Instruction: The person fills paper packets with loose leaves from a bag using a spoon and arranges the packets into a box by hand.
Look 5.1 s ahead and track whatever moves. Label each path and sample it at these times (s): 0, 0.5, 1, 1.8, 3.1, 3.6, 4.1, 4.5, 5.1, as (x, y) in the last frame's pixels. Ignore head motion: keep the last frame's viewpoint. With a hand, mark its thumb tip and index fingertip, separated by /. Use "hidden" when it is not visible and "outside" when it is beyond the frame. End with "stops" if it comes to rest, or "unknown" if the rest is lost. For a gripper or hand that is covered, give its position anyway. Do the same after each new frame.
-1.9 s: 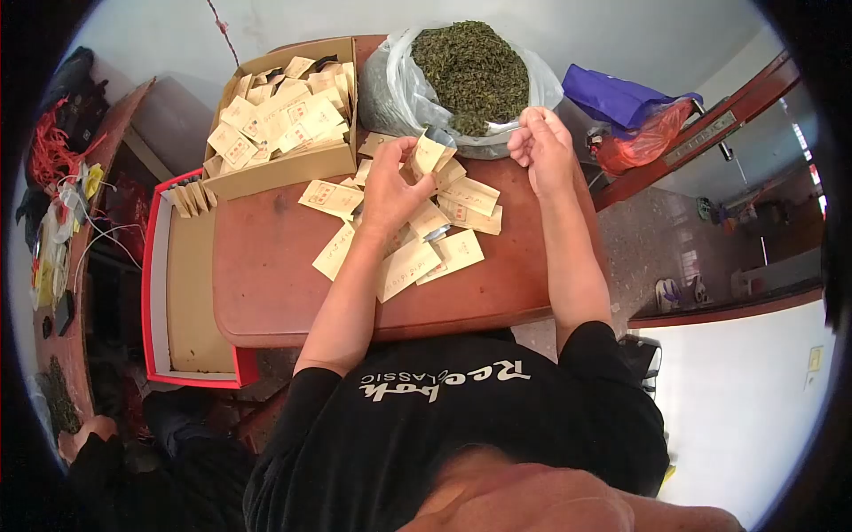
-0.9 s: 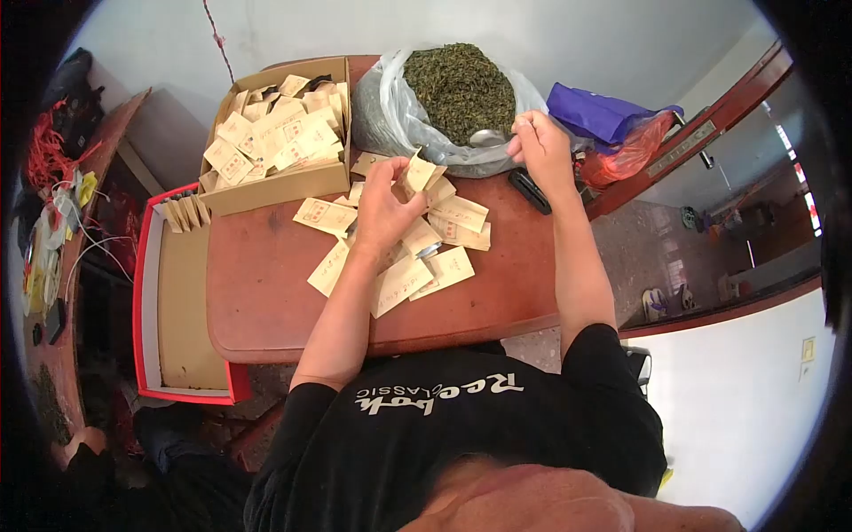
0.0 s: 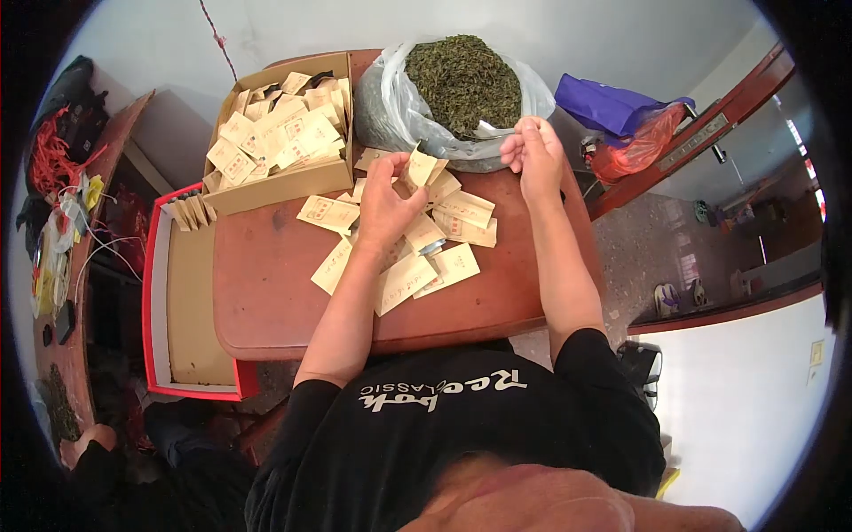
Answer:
metal spoon: (491, 130) (451, 152) (505, 125) (492, 130) (555, 204) (550, 215) (543, 215) stops
tan paper packet: (423, 168) (426, 168) (423, 167) (424, 166) (237, 194) (166, 248) (170, 218) stops
left hand: (421, 189)/(406, 158) (423, 191)/(406, 159) (422, 189)/(406, 160) (422, 189)/(407, 160) (259, 210)/(225, 188) (178, 247)/(168, 249) (178, 220)/(166, 217) (181, 226)/(175, 228) (279, 241)/(283, 212)
right hand: (528, 120)/(515, 126) (471, 146)/(470, 149) (526, 110)/(524, 122) (532, 120)/(519, 129) (590, 217)/(581, 218) (584, 224)/(575, 228) (580, 220)/(570, 226) (566, 215)/(566, 231) (577, 219)/(566, 223)

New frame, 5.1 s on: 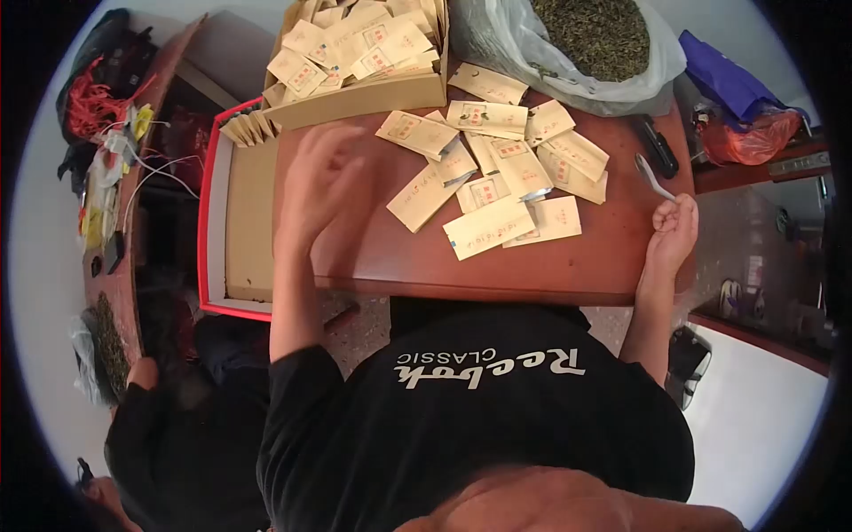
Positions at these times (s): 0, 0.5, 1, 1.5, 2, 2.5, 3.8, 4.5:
metal spoon: (652, 178) (652, 187) (637, 141) (618, 106) (605, 113) (602, 105) outside (647, 16)
tan paper packet: (415, 133) (418, 132) (475, 101) (527, 87) (541, 104) (542, 108) (529, 96) (527, 91)
left hand: (351, 163)/(358, 130) (397, 151)/(410, 124) (502, 130)/(469, 86) (543, 116)/(530, 70) (544, 131)/(537, 89) (545, 135)/(533, 94) (538, 125)/(525, 90) (534, 120)/(520, 84)
right hand: (690, 200)/(678, 199) (691, 203)/(679, 203) (677, 174)/(661, 168) (644, 138)/(643, 137) (644, 113)/(631, 115) (639, 107)/(627, 102) (640, 5)/outside (660, 34)/(656, 20)

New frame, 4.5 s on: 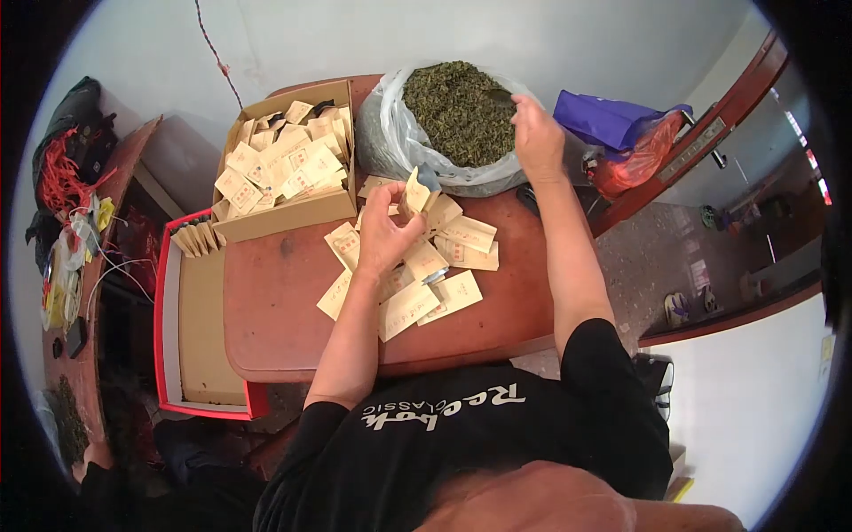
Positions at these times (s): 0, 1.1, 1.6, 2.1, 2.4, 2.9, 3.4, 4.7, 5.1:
metal spoon: (506, 98) (484, 157) (500, 154) (472, 175) (448, 181) (444, 188) (440, 196) (485, 151) (467, 167)
right hand: (518, 110)/(515, 99) (509, 141)/(500, 147) (532, 142)/(518, 148) (507, 159)/(494, 168) (461, 186)/(461, 182) (450, 198)/(453, 193) (467, 213)/(459, 203) (520, 142)/(507, 145) (507, 146)/(495, 157)

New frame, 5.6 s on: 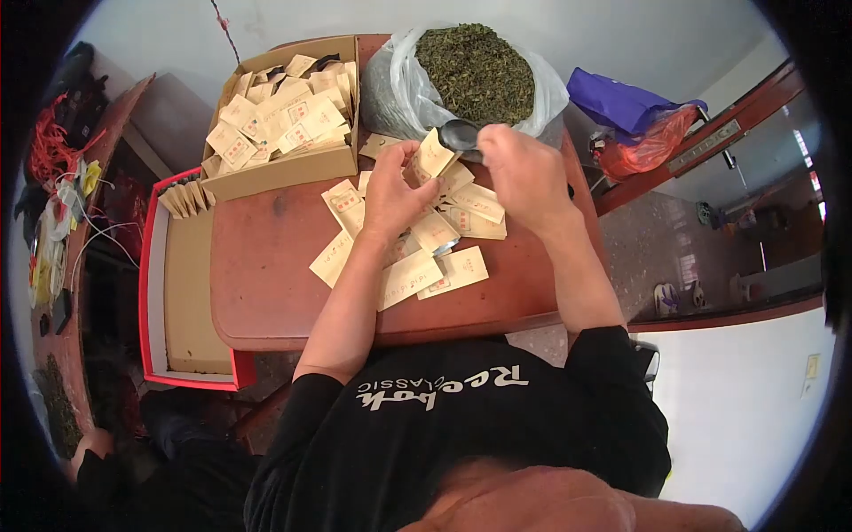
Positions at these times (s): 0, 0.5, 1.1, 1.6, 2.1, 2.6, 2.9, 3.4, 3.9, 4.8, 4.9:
metal spoon: (465, 137) (503, 124) (503, 119) (462, 133) (540, 139) (564, 179) (551, 180) stops
tan paper packet: (434, 154) (432, 155) (431, 156) (432, 153) (398, 155) (193, 213) (221, 195) (227, 193) (220, 192) hidden hidden
left hand: (438, 181)/(418, 149) (437, 180)/(419, 146) (436, 180)/(418, 147) (436, 180)/(417, 146) (407, 180)/(384, 141) (205, 220)/(189, 215) (231, 209)/(215, 203) (238, 198)/(220, 191) (230, 198)/(219, 193) (208, 219)/(198, 206) (255, 233)/(251, 209)
right hand: (488, 143)/(488, 142) (525, 109)/(517, 115) (545, 111)/(530, 116) (483, 138)/(485, 135) (583, 156)/(570, 156) (598, 188)/(587, 189) (589, 189)/(579, 189) (587, 190)/(579, 191) (586, 188)/(577, 191) (589, 192)/(581, 191) (592, 193)/(582, 191)

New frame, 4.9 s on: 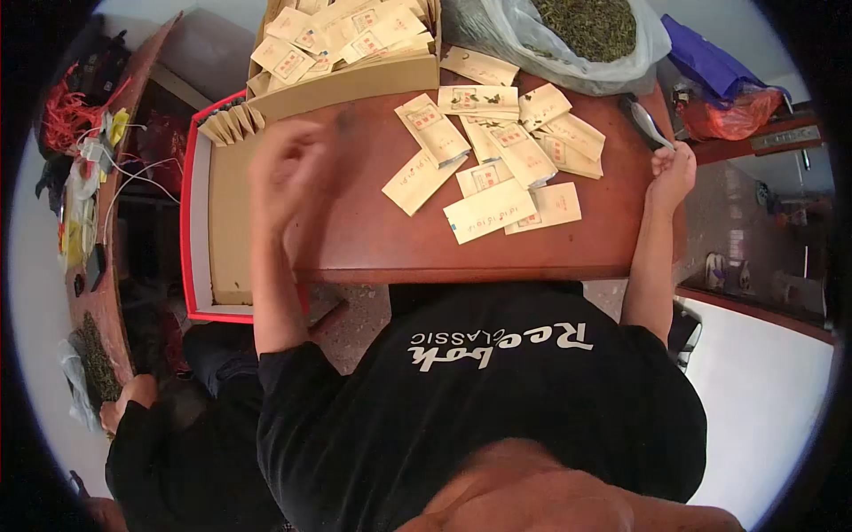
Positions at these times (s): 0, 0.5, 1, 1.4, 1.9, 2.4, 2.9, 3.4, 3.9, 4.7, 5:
metal spoon: (648, 126) (649, 129) (629, 125) (636, 116) (602, 102) (625, 67) (598, 50) (598, 50) (602, 67) (569, 70) (617, 46)
tan paper packet: (431, 129) (439, 134) (499, 104) (537, 88) (538, 96) (531, 89) (524, 84) stops
left hand: (317, 150)/(312, 123) (416, 130)/(450, 113) (496, 126)/(503, 80) (534, 114)/(539, 68) (536, 118)/(537, 81) (532, 113)/(528, 79) (527, 106)/(520, 71) (525, 103)/(515, 69) stops
right hand: (684, 146)/(674, 141) (682, 151)/(670, 144) (671, 152)/(654, 145) (652, 153)/(652, 149) (637, 106)/(626, 100) (673, 77)/(652, 72) (617, 41)/(604, 48) (638, 47)/(621, 49) (647, 61)/(629, 67) (585, 68)/(594, 67) (645, 46)/(640, 44)

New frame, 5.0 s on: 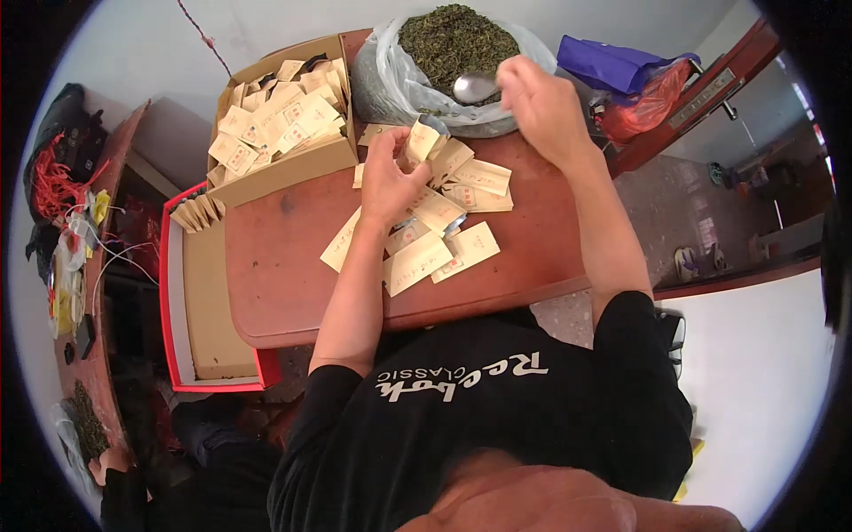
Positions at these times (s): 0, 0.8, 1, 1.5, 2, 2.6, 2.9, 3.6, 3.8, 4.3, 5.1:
metal spoon: (479, 88) (471, 87) (491, 88) (519, 87) (512, 89) (504, 91) (499, 94) (440, 122) (443, 123) (496, 99) (490, 96)
right hand: (501, 78)/(502, 77) (496, 87)/(496, 85) (511, 89)/(514, 87) (536, 65)/(540, 73) (510, 58)/(516, 63) (528, 83)/(516, 88) (534, 82)/(522, 90) (466, 139)/(466, 134) (471, 146)/(472, 141) (521, 77)/(518, 92) (528, 82)/(514, 93)

